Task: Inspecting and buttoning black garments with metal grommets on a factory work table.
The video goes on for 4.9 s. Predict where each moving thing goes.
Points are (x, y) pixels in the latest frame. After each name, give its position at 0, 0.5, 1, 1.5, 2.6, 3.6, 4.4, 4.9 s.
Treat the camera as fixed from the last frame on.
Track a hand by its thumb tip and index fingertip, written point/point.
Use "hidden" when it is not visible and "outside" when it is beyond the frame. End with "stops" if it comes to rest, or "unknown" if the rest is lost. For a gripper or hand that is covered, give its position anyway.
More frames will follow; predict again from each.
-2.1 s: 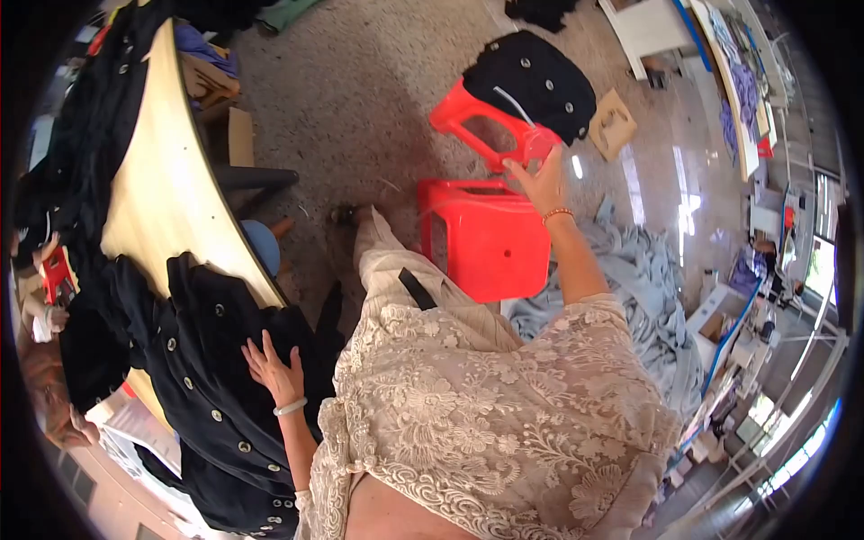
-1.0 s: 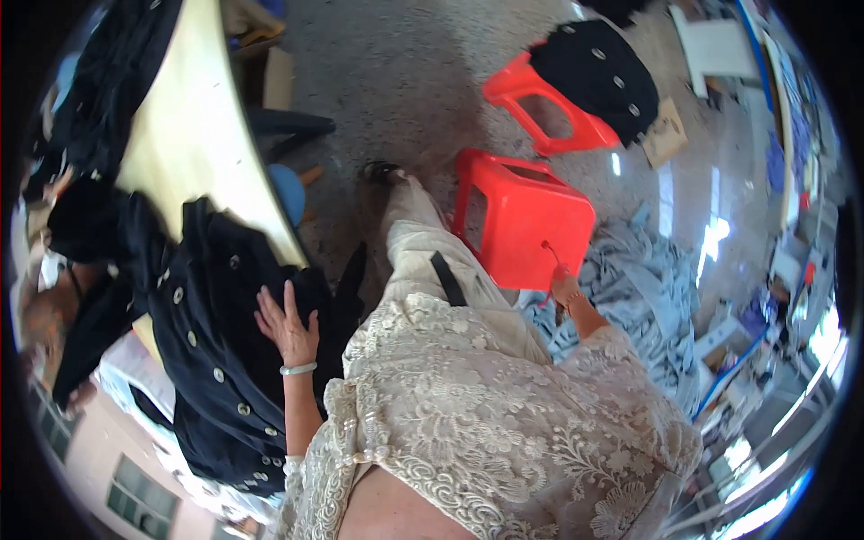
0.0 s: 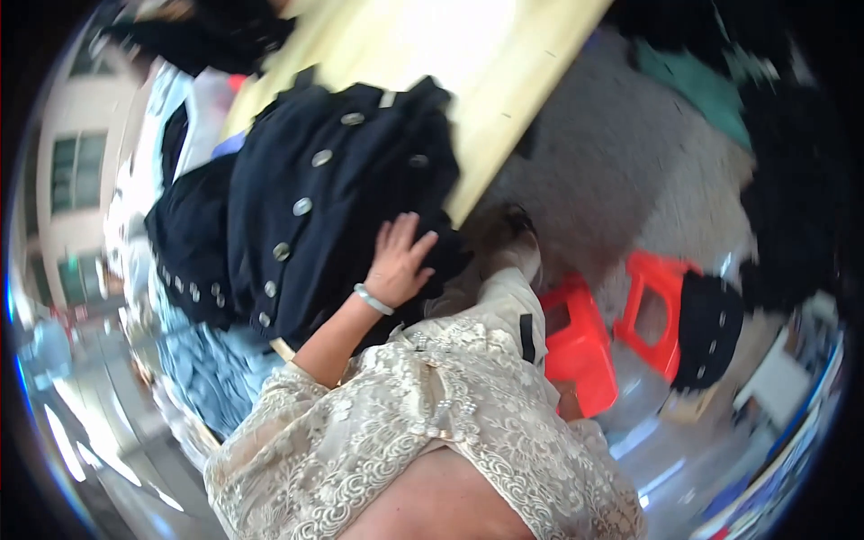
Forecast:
black buttoned cardigan: (344, 202) (344, 202) (308, 257) (276, 233) (260, 250) (271, 256) stops
left hand: (426, 271)/(433, 234) (285, 321)/(263, 311) (281, 318)/(272, 311) (247, 313)/(239, 306) (278, 347)/(270, 342) (285, 319)/(284, 319) (279, 288)/(284, 286) (293, 311)/(276, 298)
right hand: (548, 378)/(552, 380) (541, 167)/(537, 156) (336, 168)/(307, 171) (282, 120)/(268, 137) (301, 336)/(288, 322) (283, 319)/(276, 312) (286, 294)/(272, 292) (294, 298)/(281, 293)

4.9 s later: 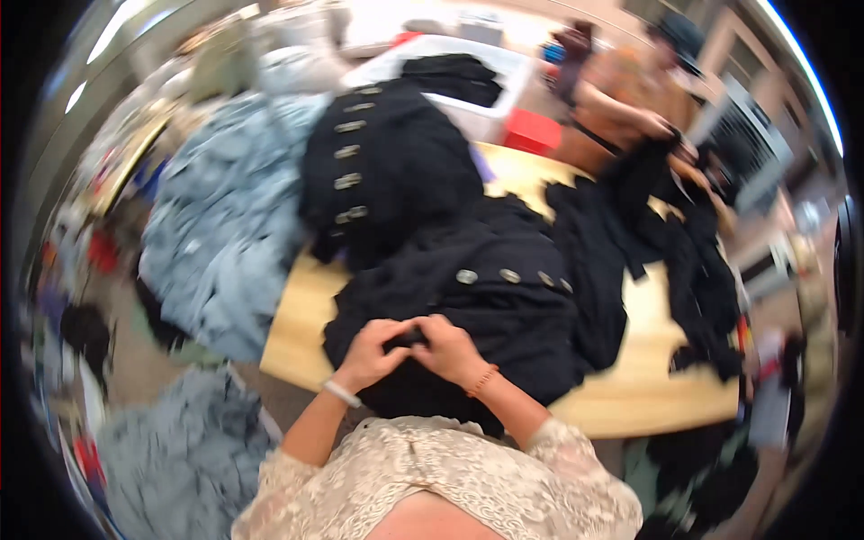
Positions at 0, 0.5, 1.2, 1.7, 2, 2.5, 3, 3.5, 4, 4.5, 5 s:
black buttoned cardigan: (459, 310) (484, 315) (485, 309) (495, 305) (494, 307) (490, 308) (490, 308) (508, 310) (519, 316) (513, 320) (504, 327)
left hand: (408, 350)/(410, 325) (397, 333)/(402, 330) (414, 332)/(418, 331) (435, 307)/(432, 296) (435, 316)/(436, 315) (418, 324)/(426, 318) (403, 312)/(406, 306) (454, 301)/(454, 290) (463, 308)/(461, 307) (450, 313)/(459, 310) (432, 343)/(431, 337)
right hand: (417, 344)/(416, 327) (425, 345)/(419, 335) (426, 344)/(426, 335) (427, 342)/(433, 333) (434, 336)/(445, 315) (434, 336)/(433, 322) (454, 342)/(458, 340) (451, 335)/(459, 333) (465, 324)/(472, 314) (466, 330)/(468, 322) (461, 370)/(470, 363)

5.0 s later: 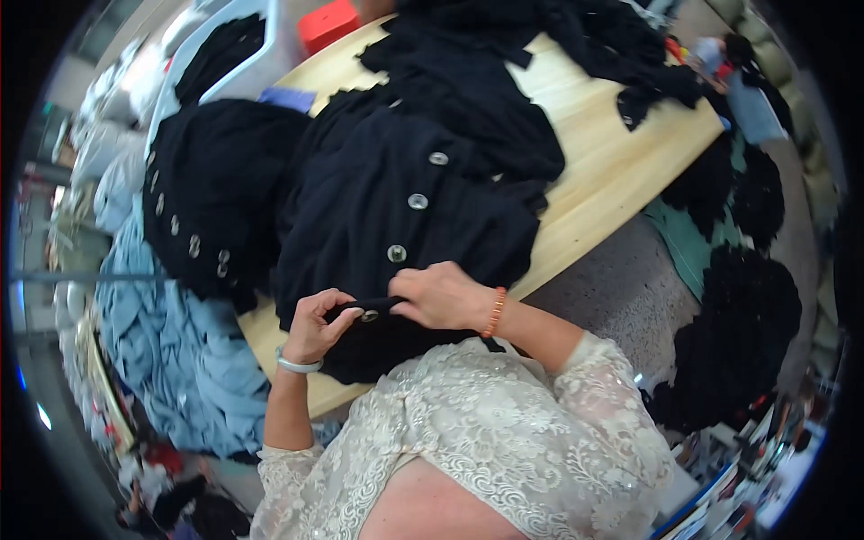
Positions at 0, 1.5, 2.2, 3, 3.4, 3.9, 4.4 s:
black buttoned cardigan: (405, 236) (367, 272) (374, 242) (430, 222) (429, 220) (413, 229) (405, 223)
left hand: (356, 312)/(352, 307) (397, 278)/(401, 267) (390, 278)/(389, 268) (417, 247)/(413, 249) (416, 273)/(418, 258) (406, 272)/(407, 265) (424, 249)/(424, 243)
right hand: (400, 313)/(404, 297) (425, 265)/(409, 261) (439, 280)/(437, 274) (426, 270)/(428, 254) (426, 272)/(428, 257) (435, 277)/(429, 270) (467, 265)/(472, 264)

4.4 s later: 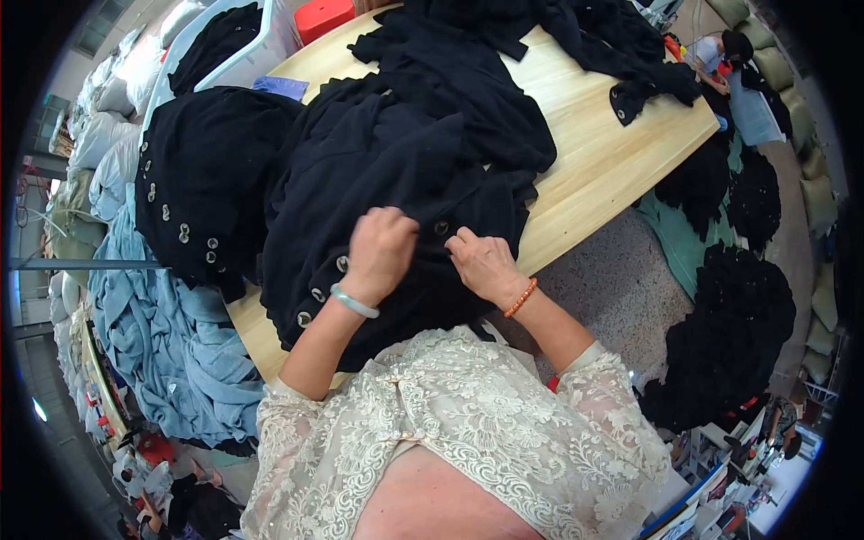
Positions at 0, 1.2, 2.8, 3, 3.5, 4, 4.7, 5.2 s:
black buttoned cardigan: (391, 209) (364, 218) (539, 237) (610, 255) (375, 150) hidden hidden hidden
black buttoned cardigan: hidden hidden (278, 280) (278, 280) (278, 280) (278, 280) (236, 255) (330, 231)
left hand: (409, 236)/(410, 230) (429, 249)/(433, 233) (505, 292)/(468, 152) (561, 315)/(570, 210) (309, 69)/(316, 53) (333, 287)/(323, 259) (205, 250)/(204, 229) (299, 334)/(282, 311)
right hand: (454, 253)/(458, 252) (451, 248)/(441, 229) (537, 193)/(560, 189) (611, 187)/(628, 198) (499, 123)/(493, 98) (450, 231)/(439, 207) (427, 134)/(397, 120) (463, 153)/(465, 138)

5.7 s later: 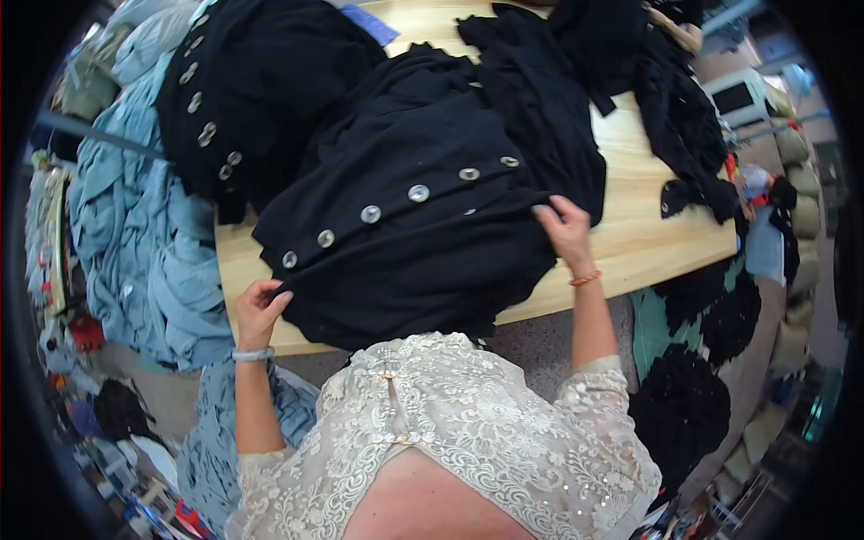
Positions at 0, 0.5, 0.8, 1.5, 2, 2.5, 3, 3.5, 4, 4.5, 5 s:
black buttoned cardigan: (412, 223) (351, 229) (346, 221) (410, 220) (310, 256) (286, 278) (336, 242) (374, 220) (356, 220) (329, 257) (345, 234)
left hand: (288, 295)/(282, 285) (321, 287)/(318, 277) (317, 287)/(314, 283) (315, 268)/(313, 266) (321, 289)/(323, 275) (317, 279)/(320, 273) (345, 280)/(344, 275) (347, 241)/(345, 234) (351, 256)/(355, 247) (348, 261)/(357, 253) (329, 264)/(322, 252)
right hand: (536, 206)/(539, 205) (342, 287)/(322, 254) (321, 289)/(324, 277) (324, 293)/(321, 277) (336, 288)/(326, 270) (343, 282)/(336, 276) (355, 285)/(350, 277) (359, 276)/(358, 266) (363, 275)/(357, 246) (377, 263)/(366, 250) (403, 261)/(402, 254)

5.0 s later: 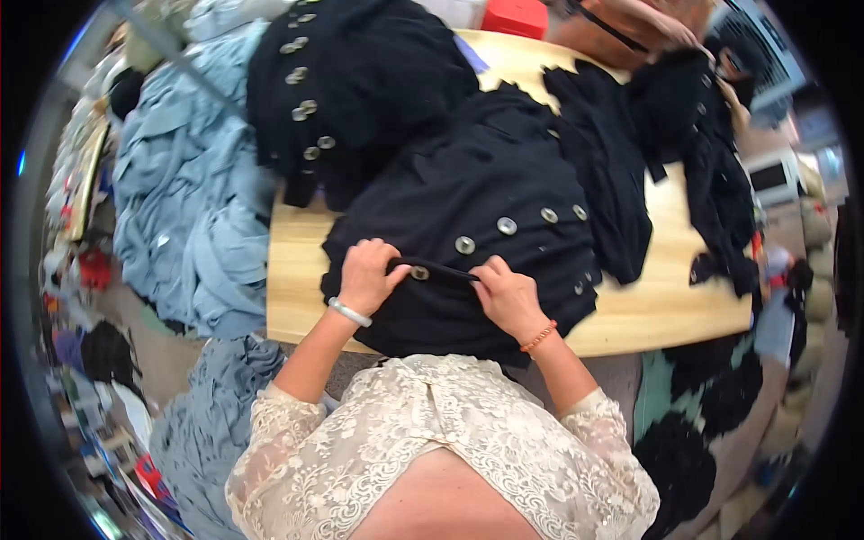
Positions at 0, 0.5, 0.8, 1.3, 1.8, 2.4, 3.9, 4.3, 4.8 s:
black buttoned cardigan: (459, 243) (486, 242) (486, 240) (458, 250) (447, 252) (470, 250) (498, 254) (504, 240) (505, 249)
left hand: (400, 269)/(397, 257) (468, 257)/(466, 252) (464, 253)/(462, 251) (467, 279)/(476, 258) (465, 270)/(469, 264) (458, 270)/(464, 257) (438, 274)/(433, 261) (496, 273)/(505, 260) (500, 275)/(498, 277)
right hand: (476, 282)/(476, 275) (470, 281)/(475, 272) (470, 276)/(478, 245) (480, 276)/(478, 258) (492, 278)/(479, 270) (489, 292)/(493, 285) (482, 304)/(489, 297) (493, 300)/(497, 292) (501, 301)/(515, 282)

